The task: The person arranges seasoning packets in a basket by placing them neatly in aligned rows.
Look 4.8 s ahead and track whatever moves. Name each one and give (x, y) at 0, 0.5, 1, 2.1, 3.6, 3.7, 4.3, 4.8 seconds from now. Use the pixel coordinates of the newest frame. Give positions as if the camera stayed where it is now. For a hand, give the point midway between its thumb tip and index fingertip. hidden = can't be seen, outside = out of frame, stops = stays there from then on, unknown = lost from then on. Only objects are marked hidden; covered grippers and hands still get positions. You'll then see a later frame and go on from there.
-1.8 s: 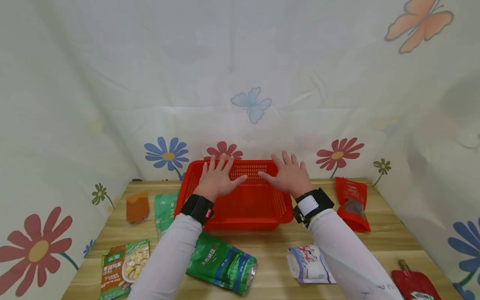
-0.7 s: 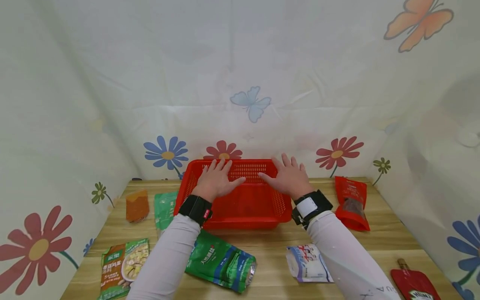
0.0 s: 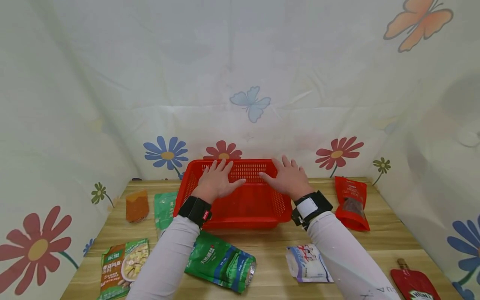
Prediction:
red plastic basket: (233, 195) (233, 195) (234, 194) (234, 194) (255, 194) stops
left hand: (241, 171) (227, 178) (204, 182) (190, 190) (210, 192) stops
right hand: (270, 166) (276, 172) (281, 180) (283, 185) (305, 184) (305, 184) (308, 183) (309, 183)

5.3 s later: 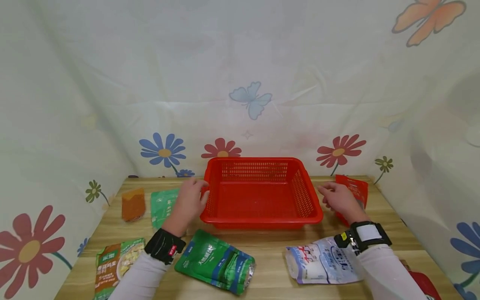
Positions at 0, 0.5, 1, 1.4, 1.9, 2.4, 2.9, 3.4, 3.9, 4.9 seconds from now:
left hand: (214, 189) (237, 207) (242, 225) (240, 224) stops
right hand: (319, 186) (324, 190) (329, 193) (341, 195) (351, 201) (349, 204) stops

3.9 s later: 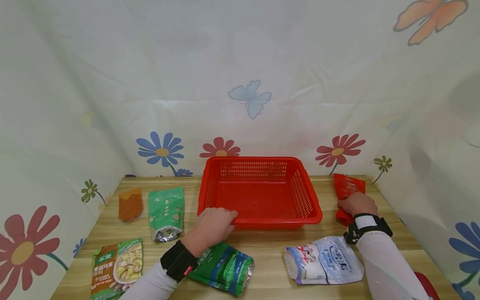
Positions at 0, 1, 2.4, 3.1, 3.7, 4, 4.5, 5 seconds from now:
red dried chili pouch: (351, 200) (348, 200) (334, 182) (313, 173) (285, 181) (271, 186) (261, 194) (258, 196)
left hand: (239, 224) (238, 223) (238, 223) (238, 223) (238, 223) (238, 222) (239, 223) (254, 215)
right hand: (347, 204) (349, 205) (337, 188) (318, 182) (292, 190) (281, 195) (270, 202) (268, 204)

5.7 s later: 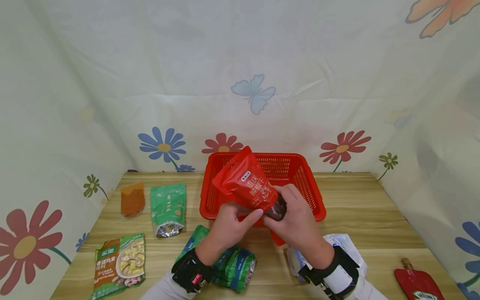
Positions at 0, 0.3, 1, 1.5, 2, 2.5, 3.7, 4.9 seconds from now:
red dried chili pouch: (256, 193) (254, 193) (250, 195) (249, 195) (245, 199) (262, 218) (269, 213) (299, 172)
left hand: (264, 199) (266, 195) (266, 194) (263, 194) (257, 195) (273, 215) (272, 216) (245, 216)
right hand: (268, 201) (265, 201) (263, 205) (261, 208) (267, 204) (263, 207) (269, 195) (302, 153)

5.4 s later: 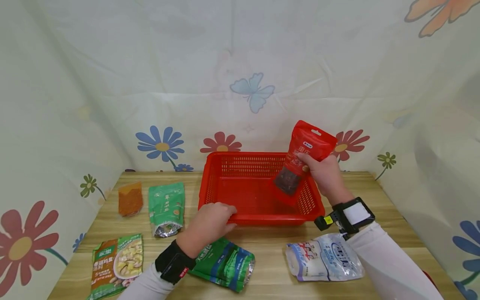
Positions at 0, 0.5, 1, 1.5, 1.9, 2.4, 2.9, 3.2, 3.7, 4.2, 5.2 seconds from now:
red dried chili pouch: (300, 163) (296, 165) (293, 167) stops
right hand: (305, 148) (296, 155) (293, 159) (294, 161) (295, 169) (294, 171) (295, 171) (297, 172) (306, 171) (297, 195) (310, 257)

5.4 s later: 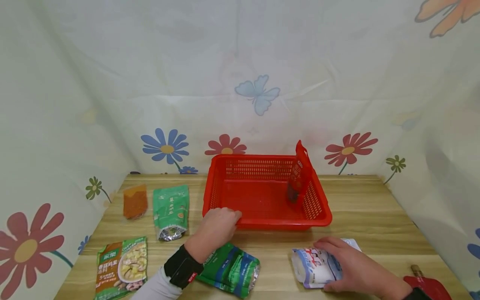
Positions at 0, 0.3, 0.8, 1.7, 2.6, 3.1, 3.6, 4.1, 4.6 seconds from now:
white and blue salt pouch: (330, 263) (330, 263) (330, 261) (323, 259) (312, 250) (310, 251) (308, 252) (301, 240) (291, 227)
left hand: (242, 222) (242, 223) (242, 223) (252, 226) (286, 252) (294, 255) (293, 254) (286, 247) (277, 241)
right hand: (317, 263) (318, 263) (315, 261) (313, 262) (304, 257) (301, 258) (297, 259) (294, 243) (315, 214)

